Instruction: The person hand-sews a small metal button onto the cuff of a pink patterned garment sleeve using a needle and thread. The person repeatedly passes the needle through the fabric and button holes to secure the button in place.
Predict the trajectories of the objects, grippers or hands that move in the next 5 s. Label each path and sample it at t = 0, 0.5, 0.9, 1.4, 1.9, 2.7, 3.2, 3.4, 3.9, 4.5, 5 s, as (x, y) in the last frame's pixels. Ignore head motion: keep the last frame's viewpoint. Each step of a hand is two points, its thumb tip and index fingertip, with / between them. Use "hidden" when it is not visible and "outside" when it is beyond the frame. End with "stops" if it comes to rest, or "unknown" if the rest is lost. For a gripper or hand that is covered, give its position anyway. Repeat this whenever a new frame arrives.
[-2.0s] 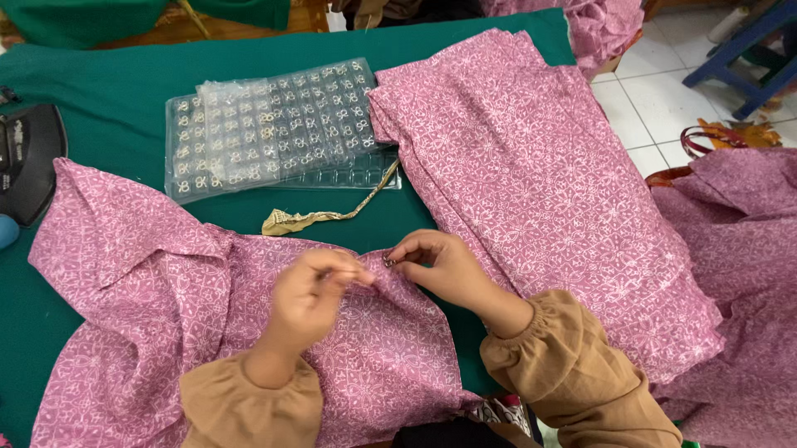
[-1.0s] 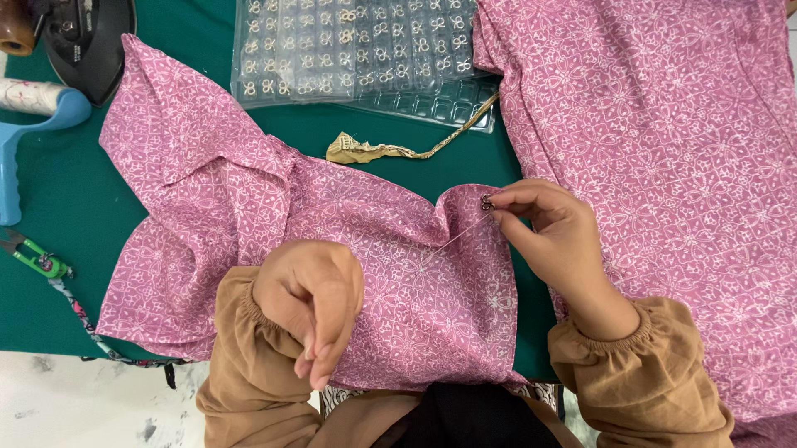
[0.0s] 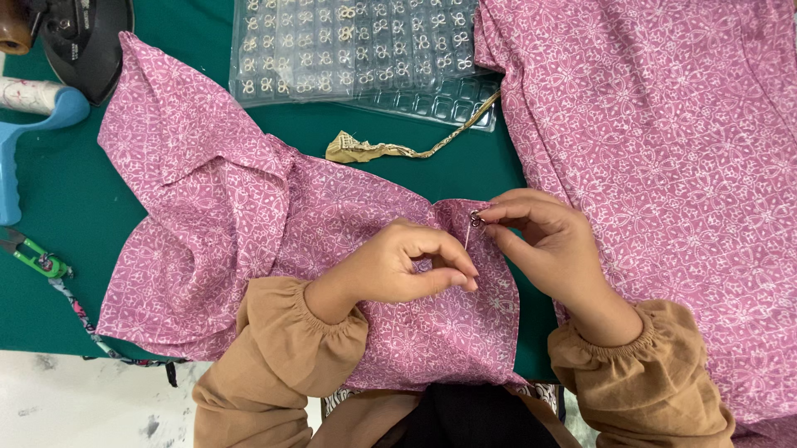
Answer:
small metal button: (477, 219) (470, 227) (469, 228) (469, 225) (469, 227) (457, 245) (453, 246) (456, 242) (452, 250) (451, 250) (458, 265)
sewing needle with thread: (468, 239) (475, 248) (474, 248) (474, 246) (474, 245) (407, 185) (366, 149) (350, 135) (260, 92) (294, 99) (279, 94)
left hand: (459, 281)/(469, 277) (463, 287)/(472, 284) (462, 287)/(471, 285) (464, 285)/(472, 283) (462, 285)/(470, 284) (447, 210)/(449, 205) (406, 159)/(409, 170) (330, 115)/(345, 125) (255, 96)/(264, 85) (285, 103)/(286, 99) (290, 102)/(290, 96)
right hand: (492, 231)/(483, 217) (489, 237)/(479, 227) (487, 239)/(478, 230) (490, 237)/(478, 227) (489, 237)/(478, 228) (475, 256)/(466, 252) (473, 255)/(462, 248) (474, 252)/(465, 242) (473, 259)/(465, 249) (471, 258)/(457, 249) (479, 271)/(466, 267)

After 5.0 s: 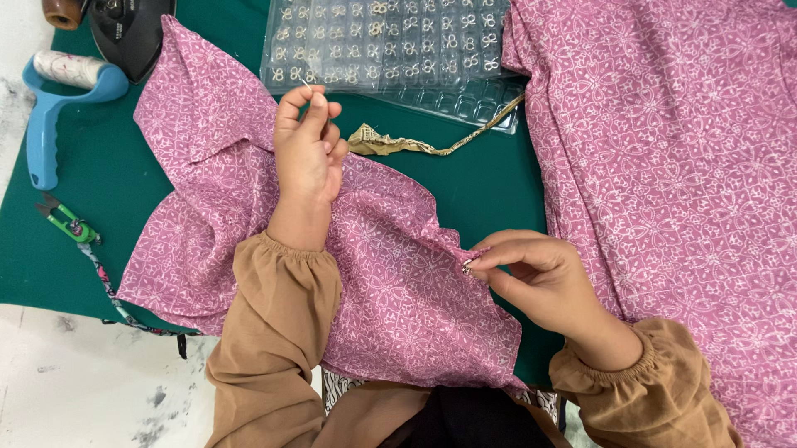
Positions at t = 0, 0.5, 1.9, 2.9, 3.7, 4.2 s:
pink patterned garment: (318, 229) (318, 215) (313, 217) (307, 221) (311, 216) (314, 213)
small metal button: (468, 265) (469, 266) (471, 253) hidden (490, 215) (483, 224)
sewing needle with thread: (306, 85) (459, 232) (463, 234) hidden (488, 251) (487, 256)
left hand: (316, 93)/(316, 87) (431, 221)/(454, 224) (464, 235)/(468, 217) (284, 166)/(293, 167) (486, 297)/(496, 275) (487, 295)/(494, 276)
right hand: (489, 273)/(476, 267) (491, 277)/(478, 267) (488, 263)/(480, 251) (525, 212)/(520, 197) (502, 231)/(497, 217) (492, 241)/(487, 227)

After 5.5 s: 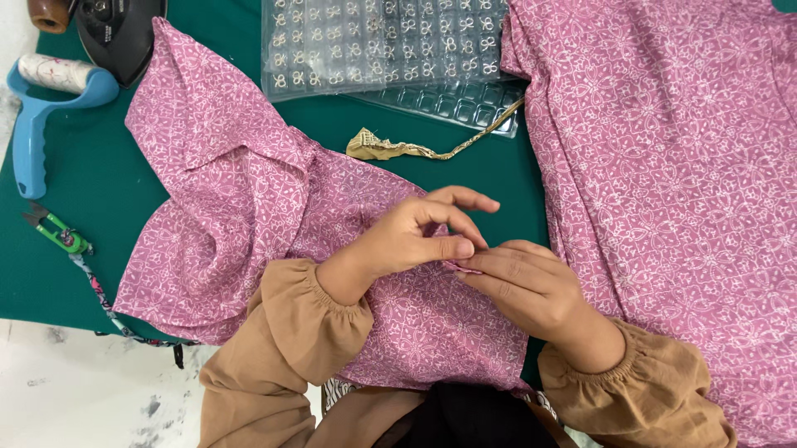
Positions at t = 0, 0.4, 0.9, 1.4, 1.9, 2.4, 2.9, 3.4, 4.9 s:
pink patterned garment: (311, 233) (308, 237) (319, 239) (318, 243) (305, 290) (265, 302) (280, 297) stops
sewing needle with thread: hidden hidden (303, 94) (310, 78) (322, 164) (346, 342) (158, 415) (209, 369) (432, 366)
left hand: (471, 251)/(478, 246) (400, 153)/(412, 155) (299, 98)/(306, 91) (307, 86)/(311, 81) (285, 130)/(296, 124) (348, 351)/(357, 351) (204, 409)/(195, 408) (220, 373)/(219, 369) (420, 375)/(420, 367)
right hand: (470, 279)/(464, 269) (478, 271)/(467, 262) (483, 265)/(476, 256) (483, 269)/(475, 261) (483, 237)/(478, 234) (442, 315)/(454, 259) (459, 323)/(461, 308) (471, 327)/(468, 314) (460, 343)/(459, 331)

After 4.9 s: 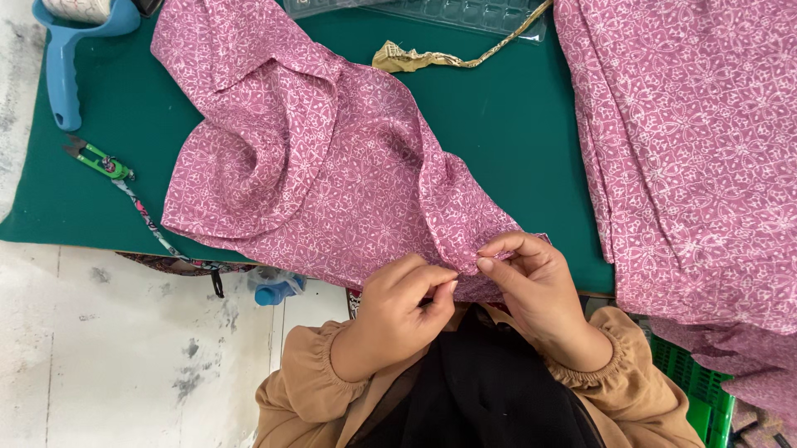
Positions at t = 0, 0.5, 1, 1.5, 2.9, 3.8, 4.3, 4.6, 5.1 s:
sewing needle with thread: (462, 276) (463, 275) (464, 273) (463, 271) (450, 265) hidden hidden (450, 264) (464, 274)
left hand: (450, 286)/(451, 277) (451, 286)/(451, 276) (452, 280)/(454, 274) (449, 276)/(450, 269) (423, 279)/(437, 270) (349, 267)/(360, 257) (363, 252)/(380, 243) (424, 282)/(438, 268) (444, 295)/(469, 290)

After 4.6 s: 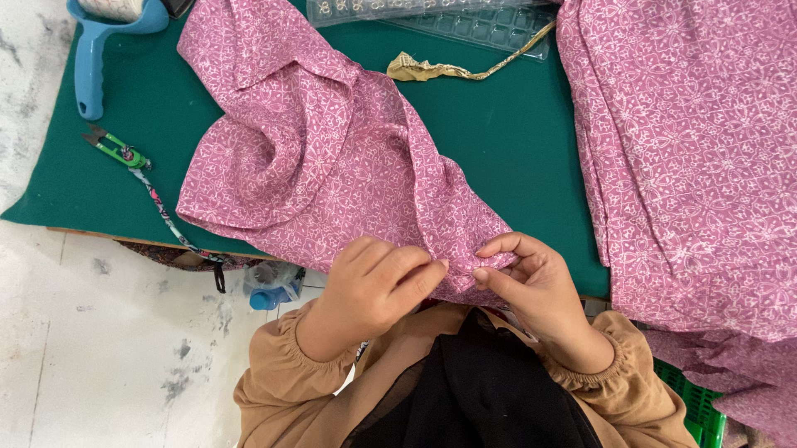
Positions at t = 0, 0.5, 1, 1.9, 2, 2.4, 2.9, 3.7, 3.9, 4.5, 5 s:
sewing needle with thread: (453, 263) (465, 275) hidden hidden hidden (375, 106) (363, 17) (393, 206) (456, 228) (472, 239) (482, 227)
left hand: (428, 279)/(442, 266) (445, 295)/(471, 290) (419, 269)/(418, 276) (319, 273)/(317, 268) (347, 238)/(351, 228) (376, 136)/(390, 133) (361, 37)/(372, 28) (394, 221)/(404, 209) (445, 241)/(463, 235) (466, 247)/(470, 237) (462, 247)/(478, 232)
right hand: (481, 272)/(481, 254) (478, 268)/(476, 251) (471, 265)/(472, 251) (459, 256)/(460, 249) (461, 252)/(462, 244) (468, 248)/(471, 243) (467, 251)/(471, 248) (511, 254)/(513, 230) (488, 262)/(471, 252) (482, 257)/(477, 249) (483, 210)/(471, 204)

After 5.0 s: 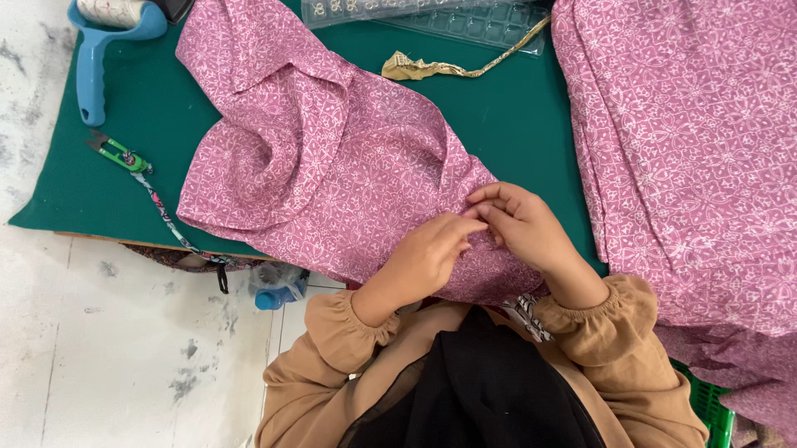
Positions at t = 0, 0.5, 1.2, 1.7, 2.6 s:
sewing needle with thread: (481, 224) (464, 260) (466, 266) (480, 286) hidden
left hand: (462, 244)/(477, 229) (457, 254)/(462, 254) (458, 263)/(466, 264) (476, 285)/(481, 284) (469, 266)/(474, 266)
right hand: (482, 208)/(470, 201) (481, 207)/(469, 201) (497, 236)/(496, 231) (495, 230)/(495, 225) (489, 226)/(499, 210)

